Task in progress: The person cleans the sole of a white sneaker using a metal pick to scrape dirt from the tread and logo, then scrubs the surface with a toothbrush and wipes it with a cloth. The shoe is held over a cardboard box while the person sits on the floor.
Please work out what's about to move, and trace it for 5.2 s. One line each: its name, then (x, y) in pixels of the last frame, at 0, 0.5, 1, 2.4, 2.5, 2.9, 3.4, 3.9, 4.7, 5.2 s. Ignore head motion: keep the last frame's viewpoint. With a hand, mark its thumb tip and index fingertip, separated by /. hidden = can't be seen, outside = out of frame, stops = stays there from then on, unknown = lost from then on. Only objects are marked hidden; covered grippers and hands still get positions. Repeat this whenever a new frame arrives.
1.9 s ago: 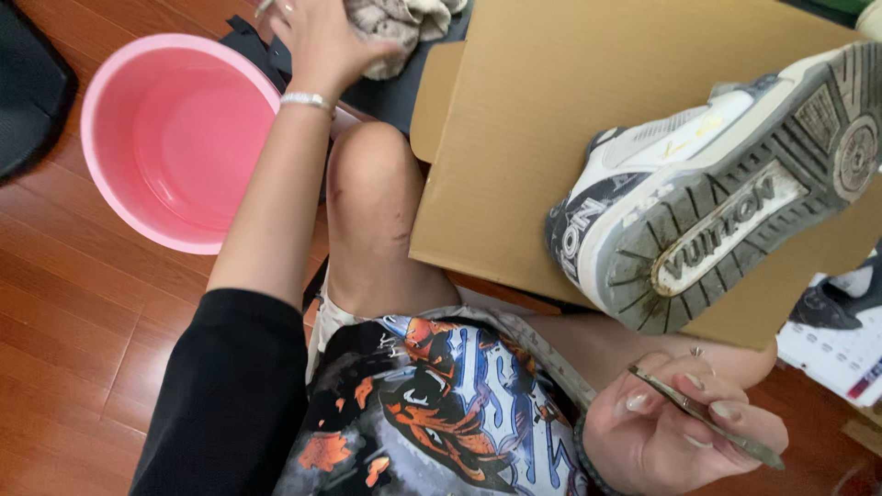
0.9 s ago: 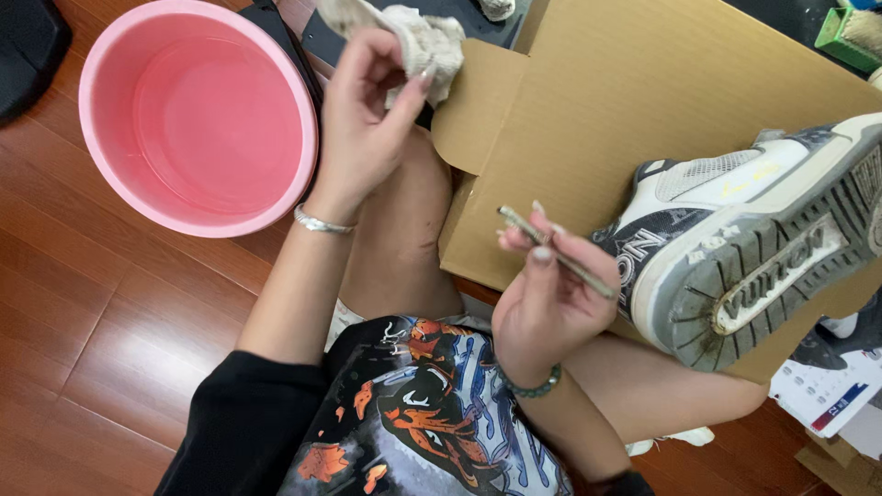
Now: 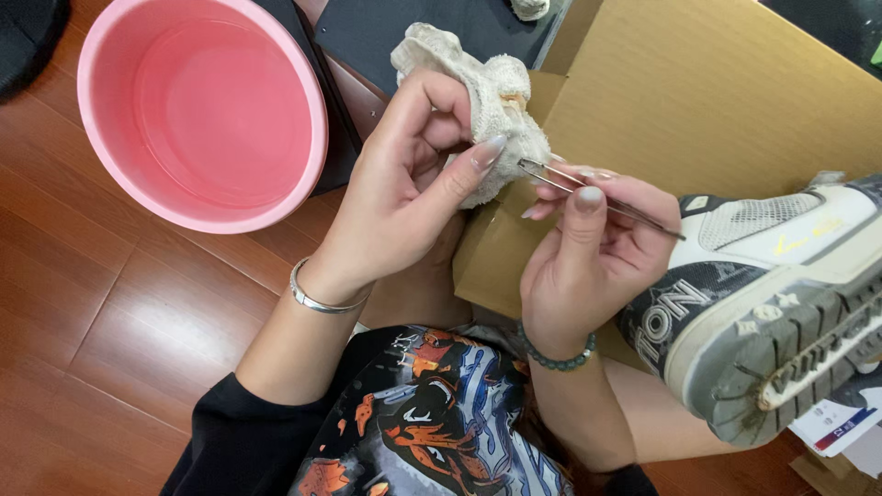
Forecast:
white and grey Vuitton sneaker: (772, 303) (772, 303) (772, 303) (822, 325) (826, 330) (808, 336) (795, 339) (766, 336) (772, 337) (801, 340)
metal tweezers: (604, 201) (608, 201) (574, 297) outside outside outside outside outside outside outside
dirty off-white cloth: (482, 110) (482, 104) (488, 76) (451, 99) stops
left hand: (490, 155)/(470, 140) (487, 141)/(467, 129) (493, 54)/(471, 44) (725, 410)/(742, 341) (719, 407)/(739, 346) (685, 389)/(689, 352) (657, 363)/(665, 338) (617, 343)/(632, 305) (627, 345)/(636, 307) (644, 357)/(650, 336)
right hand: (590, 191)/(602, 190) (601, 190)/(615, 188) (570, 290)/(584, 273) outside outside outside outside/(844, 483) outside outside outside

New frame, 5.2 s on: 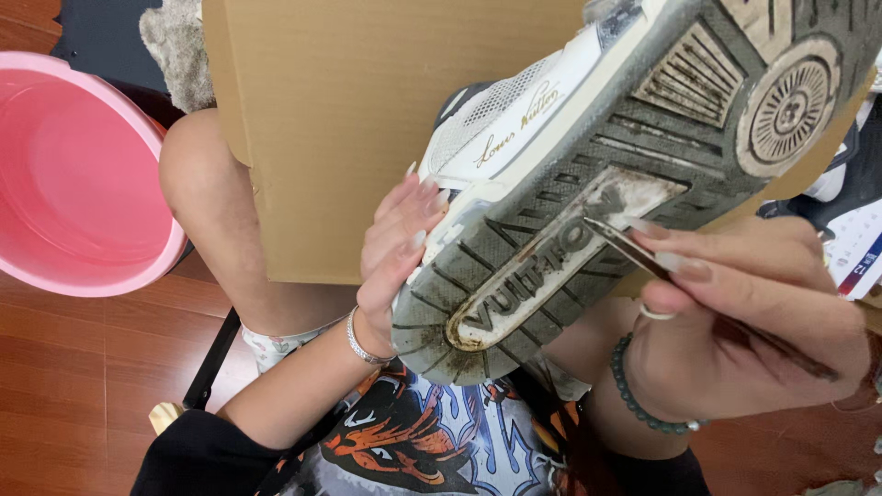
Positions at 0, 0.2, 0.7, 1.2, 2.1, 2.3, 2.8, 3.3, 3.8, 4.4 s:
white and grey Vuitton sneaker: (620, 186) (618, 182) (623, 186) (627, 189) (590, 191) (579, 195) (559, 198) (582, 195) (605, 195) (597, 189)
metal tweezers: (710, 302) (697, 309) (659, 318) (665, 319) (618, 399) (559, 416) (560, 422) (540, 421) outside hidden
flat brown cardboard box: (503, 103) (503, 103) (503, 103) (503, 103) (503, 103) (503, 103) (503, 103) (503, 103) (503, 103) (540, 76)
left hand: (446, 268)/(424, 244) (446, 271)/(417, 246) (449, 274)/(423, 253) (458, 272)/(424, 255) (489, 282)/(425, 244) (490, 291)/(421, 247) (490, 277)/(417, 234) (495, 283)/(415, 236) (491, 312)/(430, 186) (473, 242)/(429, 162)
right hand: (651, 294)/(715, 281) (616, 294)/(679, 276) (568, 285)/(625, 275) (578, 282)/(631, 274) (563, 372)/(612, 361) (512, 376)/(550, 374) (515, 375)/(548, 384) (504, 393)/(543, 386) outside outside

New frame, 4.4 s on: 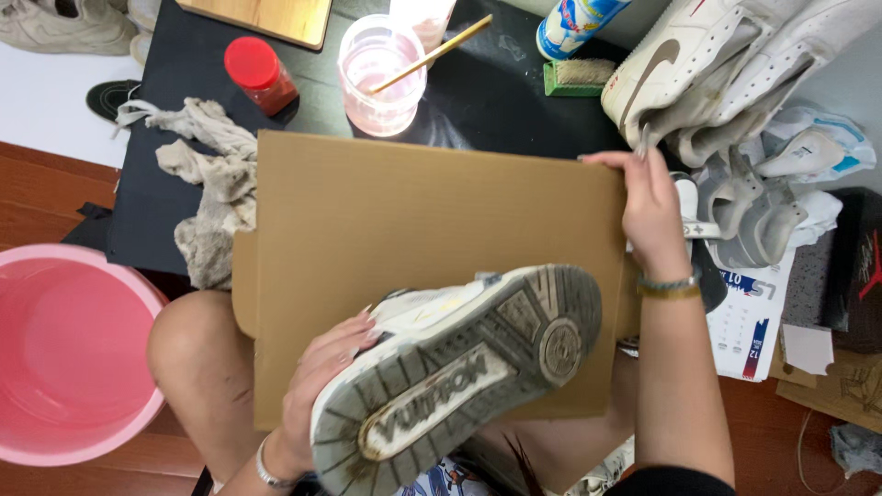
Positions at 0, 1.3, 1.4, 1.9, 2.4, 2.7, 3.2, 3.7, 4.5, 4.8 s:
white and grey Vuitton sneaker: (462, 372) (439, 380) (439, 379) (456, 378) (462, 356) (470, 387) (445, 350) (432, 366) (435, 395) (448, 384)
metal tweezers: hidden hidden (696, 375) (626, 177) hidden hidden hidden hidden hidden hidden
flat brown cardboard box: (438, 282) (445, 299) (465, 313) (465, 313) (465, 313) (463, 307) (474, 304) (476, 314) (463, 311) (465, 302)
left hand: (383, 406)/(349, 360) (321, 358)/(337, 340) (325, 360)/(342, 337) (343, 371)/(350, 346) (334, 364)/(346, 337) (328, 388)/(354, 357) (330, 377)/(343, 349) (321, 382)/(329, 351) (316, 368)/(319, 333) (323, 379)/(324, 344)
right hand: (636, 150)/(604, 158) (637, 376)/(613, 364) (703, 365)/(670, 365) (626, 190)/(631, 187) (643, 366)/(627, 369) (586, 342)/(578, 343) (566, 304)/(561, 301) (560, 291)/(557, 286) (567, 236)/(570, 228) (570, 228)/(578, 215)

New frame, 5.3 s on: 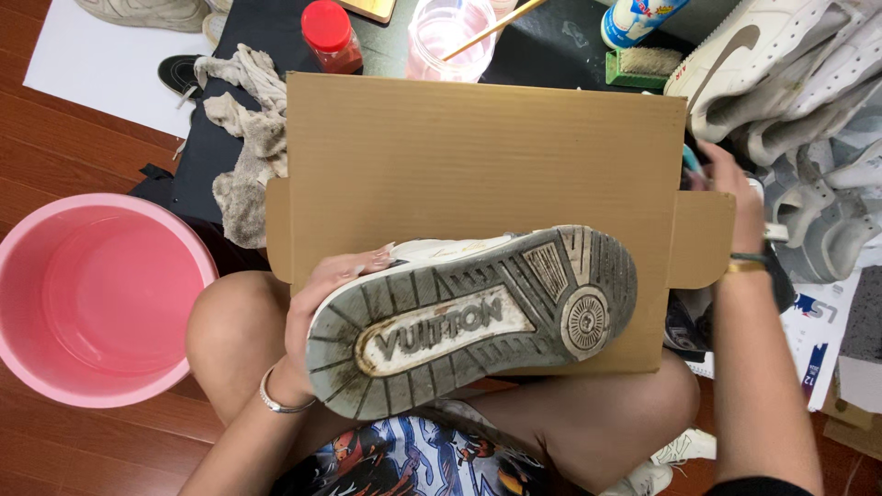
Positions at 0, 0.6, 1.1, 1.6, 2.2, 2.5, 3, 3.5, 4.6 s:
white and grey Vuitton sneaker: (471, 317) (468, 310) (456, 294) (459, 274) (462, 287) (474, 304) (478, 295) (470, 282) (460, 308)
white and teal toothbrush: (695, 165) (640, 66) (574, 49) (467, 14) (476, 43) (495, 91) (508, 79) (533, 87) (478, 389)
left hand: (384, 337)/(355, 278) (396, 404)/(348, 278) (413, 381)/(343, 276) (401, 367)/(338, 269) (416, 386)/(352, 263) (423, 389)/(357, 275) (428, 371)/(359, 274) (423, 358)/(353, 259) (427, 380)/(338, 293)
right hand: (694, 172)/(707, 150) (643, 99)/(648, 95) (586, 69)/(605, 66) (473, 8)/(474, 12) (489, 48)/(492, 49) (519, 95)/(516, 91) (528, 81)/(528, 76) (562, 81)/(544, 107) (514, 452)/(500, 425)

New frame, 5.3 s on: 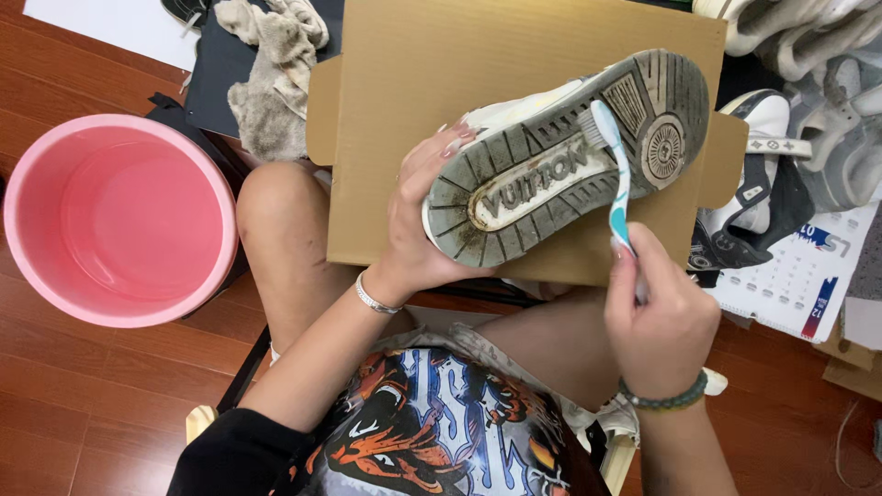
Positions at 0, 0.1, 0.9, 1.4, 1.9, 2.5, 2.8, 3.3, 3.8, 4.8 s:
white and grey Vuitton sneaker: (568, 158) (567, 154) (574, 147) (575, 151) (551, 179) (532, 185) (524, 183) (516, 190) (519, 190) (495, 195)
white and teal toothbrush: (619, 209) (599, 228) (622, 220) (668, 196) (703, 177) (619, 219) (721, 157) (703, 184) (599, 274) (643, 270)
left hand: (513, 251)/(454, 151) (511, 247)/(453, 150) (509, 236)/(451, 153) (480, 208)/(443, 166) (413, 182)/(430, 160) (391, 176)/(414, 162) (378, 174)/(407, 157) (372, 177)/(402, 158) (385, 169)/(413, 152) (366, 176)/(400, 155)
right hand: (619, 250)/(623, 225) (606, 264)/(611, 236) (629, 250)/(631, 238) (661, 237)/(664, 224) (703, 214)/(699, 209) (631, 244)/(639, 246) (719, 181)/(719, 200) (701, 202)/(701, 220) (608, 305)/(609, 287) (644, 292)/(645, 283)

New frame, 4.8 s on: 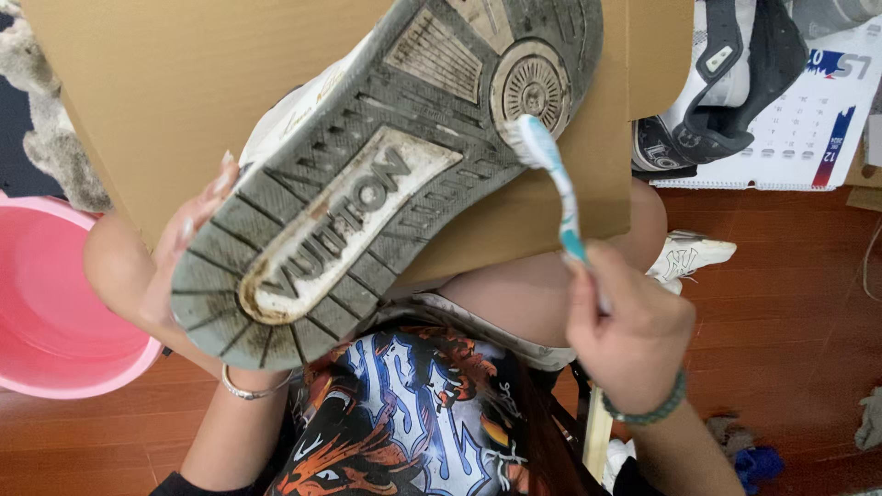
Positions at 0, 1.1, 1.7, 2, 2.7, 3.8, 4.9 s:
white and grey Vuitton sneaker: (386, 179) (392, 181) (430, 163) (435, 168) (435, 153) (417, 156) (405, 131)
white and teal toothbrush: (571, 234) (621, 206) (582, 213) (536, 266) (490, 293) (458, 327) (448, 277)
left hand: (205, 221)/(249, 171) (189, 237)/(238, 188) (274, 217)/(296, 187) (296, 236)/(313, 205) (263, 224)/(266, 178) (340, 242)/(236, 226) (370, 253)/(241, 213)
right hand: (576, 261)/(575, 249) (619, 238)/(612, 221) (578, 241)/(579, 233) (541, 288)/(539, 285) (500, 334)/(508, 342) (488, 350)/(497, 328) (469, 318)/(473, 290)

